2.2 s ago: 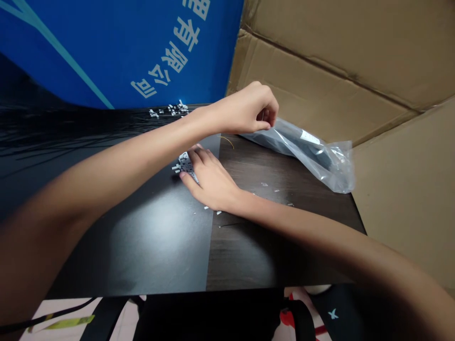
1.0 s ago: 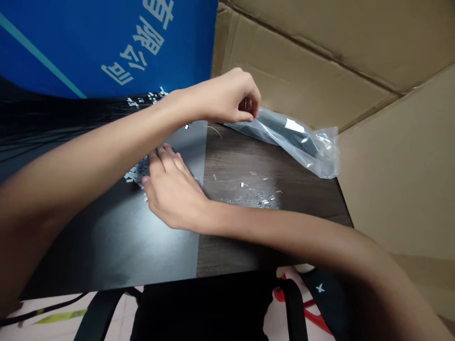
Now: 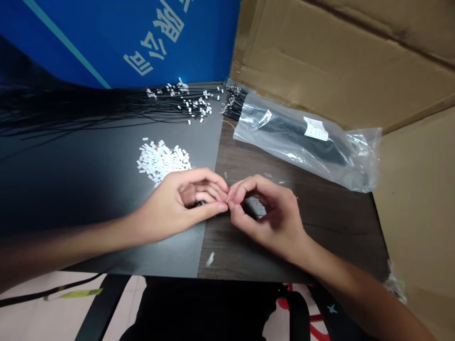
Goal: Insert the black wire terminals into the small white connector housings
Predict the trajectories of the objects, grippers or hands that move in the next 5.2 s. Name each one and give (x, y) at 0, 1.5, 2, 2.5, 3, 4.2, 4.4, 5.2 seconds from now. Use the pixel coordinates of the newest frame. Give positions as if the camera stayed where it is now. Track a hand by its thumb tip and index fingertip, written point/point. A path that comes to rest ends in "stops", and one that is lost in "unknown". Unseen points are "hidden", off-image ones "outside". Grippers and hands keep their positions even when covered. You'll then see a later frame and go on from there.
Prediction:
black wire with metal terminal: (264, 205) (275, 221) (290, 209) (281, 204) (277, 209) (272, 206) stops
left hand: (225, 203)/(230, 196) (219, 209)/(223, 214) (224, 193)/(232, 200) (221, 190)/(235, 191) (223, 191)/(235, 195) (220, 194)/(233, 191) (219, 193)/(230, 188) (225, 193)/(232, 195)
right hand: (232, 203)/(236, 208) (224, 215)/(225, 221) (236, 199)/(232, 203) (234, 195)/(231, 199) (232, 198)/(228, 203) (235, 200)/(222, 196) (233, 202)/(217, 200) (233, 198)/(220, 197)

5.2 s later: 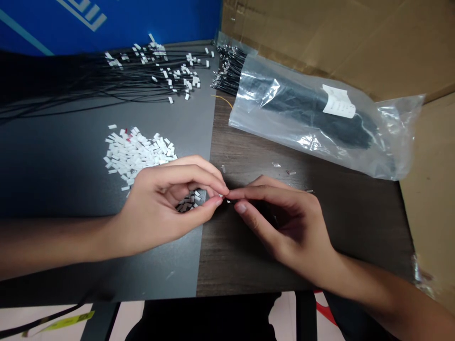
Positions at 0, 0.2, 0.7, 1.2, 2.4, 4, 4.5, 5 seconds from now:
black wire with metal terminal: (291, 216) (291, 216) (293, 215) (293, 216) (291, 220) (9, 53) hidden hidden
small white connector housing: (221, 196) (221, 196) (227, 197) (228, 200) (229, 206) outside hidden hidden
left hand: (223, 196)/(232, 201) (221, 195)/(234, 199) (223, 199)/(234, 200) (221, 199)/(237, 203) (225, 207)/(236, 220) outside (168, 54)/(176, 55) (228, 94)/(234, 96)
right hand: (234, 203)/(216, 206) (233, 203)/(219, 206) (235, 203)/(224, 204) (235, 202)/(228, 209) (219, 224)/(247, 219) (249, 175)/(238, 179) (262, 166)/(247, 158) (270, 159)/(262, 143)

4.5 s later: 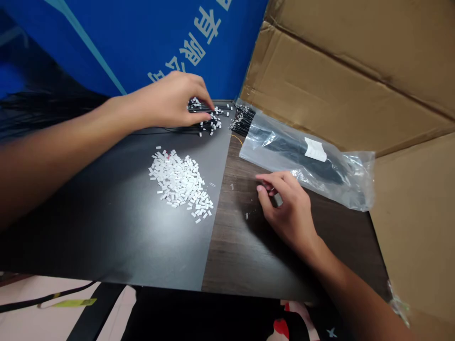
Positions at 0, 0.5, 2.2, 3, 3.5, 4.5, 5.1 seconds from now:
black wire with metal terminal: hidden hidden (271, 170) (275, 200) (280, 220) (289, 227) (287, 226)
left hand: (208, 109)/(212, 109) (241, 134)/(245, 135) (230, 143)/(216, 147) (231, 197)/(234, 205) (233, 214)/(240, 223) (226, 206)/(233, 204) (213, 210)/(210, 221)
right hand: (263, 187)/(253, 179) (269, 183)/(263, 170) (285, 173)/(280, 171) (279, 195)/(269, 197) (240, 217)/(236, 224) (252, 210)/(248, 216) (250, 206)/(247, 212)

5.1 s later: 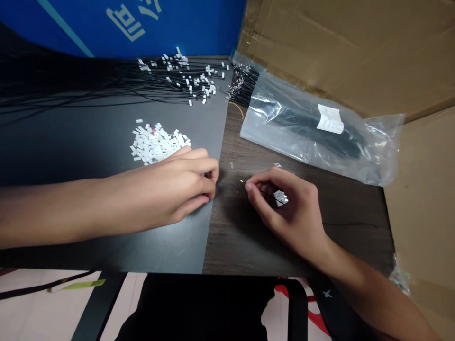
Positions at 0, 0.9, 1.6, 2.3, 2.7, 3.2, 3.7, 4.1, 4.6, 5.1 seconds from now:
black wire with metal terminal: (295, 207) (300, 214) (297, 218) (299, 218) (299, 218) (300, 217) (300, 219) (297, 219) stops
small white connector housing: hidden (229, 194) (230, 197) (232, 202) (228, 202) (223, 196) (228, 197) (228, 202) (229, 206) (228, 207)
left hand: (209, 192)/(206, 204) (228, 195)/(238, 199) (228, 198)/(238, 200) (233, 206)/(241, 205) (232, 205)/(232, 206) (229, 199)/(234, 201) (227, 201)/(243, 200) (231, 205)/(240, 205) (229, 207)/(238, 209) (231, 207)/(237, 210)
right hand: (251, 186)/(247, 193) (241, 198)/(244, 204) (227, 208)/(239, 216) (223, 212)/(241, 219) (223, 212)/(245, 219) (224, 212)/(244, 215) (228, 212)/(245, 216) (226, 219)/(240, 221) (224, 218)/(241, 222) (224, 215)/(241, 222)

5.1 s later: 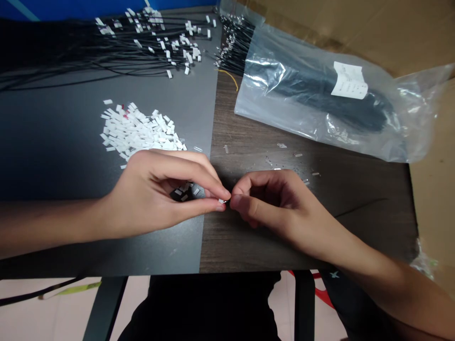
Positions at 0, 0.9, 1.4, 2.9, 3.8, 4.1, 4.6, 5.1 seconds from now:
black wire with metal terminal: (307, 216) (306, 218) (303, 217) (308, 219) hidden (128, 84) hidden outside
small white connector housing: (221, 202) (222, 202) (221, 201) (223, 198) hidden hidden hidden outside
right hand: (215, 212)/(237, 219) (211, 212)/(228, 218) (215, 212)/(231, 217) (224, 205)/(231, 216) (223, 250)/(201, 210) (213, 260)/(183, 213) (212, 205)/(202, 194) (223, 123)/(215, 131)

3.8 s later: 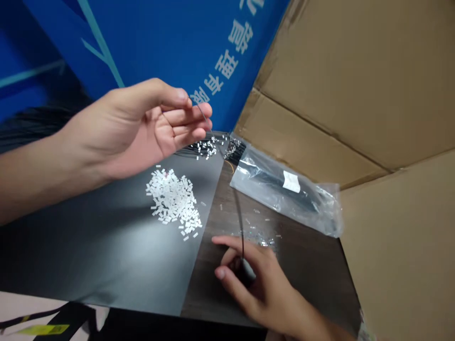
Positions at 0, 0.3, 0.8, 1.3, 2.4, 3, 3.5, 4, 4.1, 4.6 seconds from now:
black wire with metal terminal: (235, 189) (199, 180) (105, 102) (127, 135) hidden hidden hidden hidden hidden hidden
small white connector housing: (193, 99) (157, 37) (166, 66) (187, 125) hidden hidden hidden hidden hidden hidden
black wire with metal terminal: hidden hidden hidden hidden hidden (235, 143) (252, 174) (292, 247) (279, 255) (264, 257)
small white connector housing: hidden hidden (138, 227) (138, 227) (138, 227) (138, 224) (143, 228) (214, 256) (219, 251) (217, 254)
left hand: (202, 105)/(184, 104) (178, 53)/(151, 44) (182, 67)/(161, 78) (190, 130)/(185, 127) (148, 206)/(149, 203) (133, 221)/(140, 225) (138, 223)/(138, 231) (214, 258)/(218, 268) (221, 253)/(224, 259) (219, 251)/(222, 256)
right hand: (215, 275)/(207, 244) (207, 285)/(196, 244) (210, 245)/(203, 236) (226, 193)/(220, 195) (232, 152)/(224, 151) (238, 118)/(231, 117) unknown

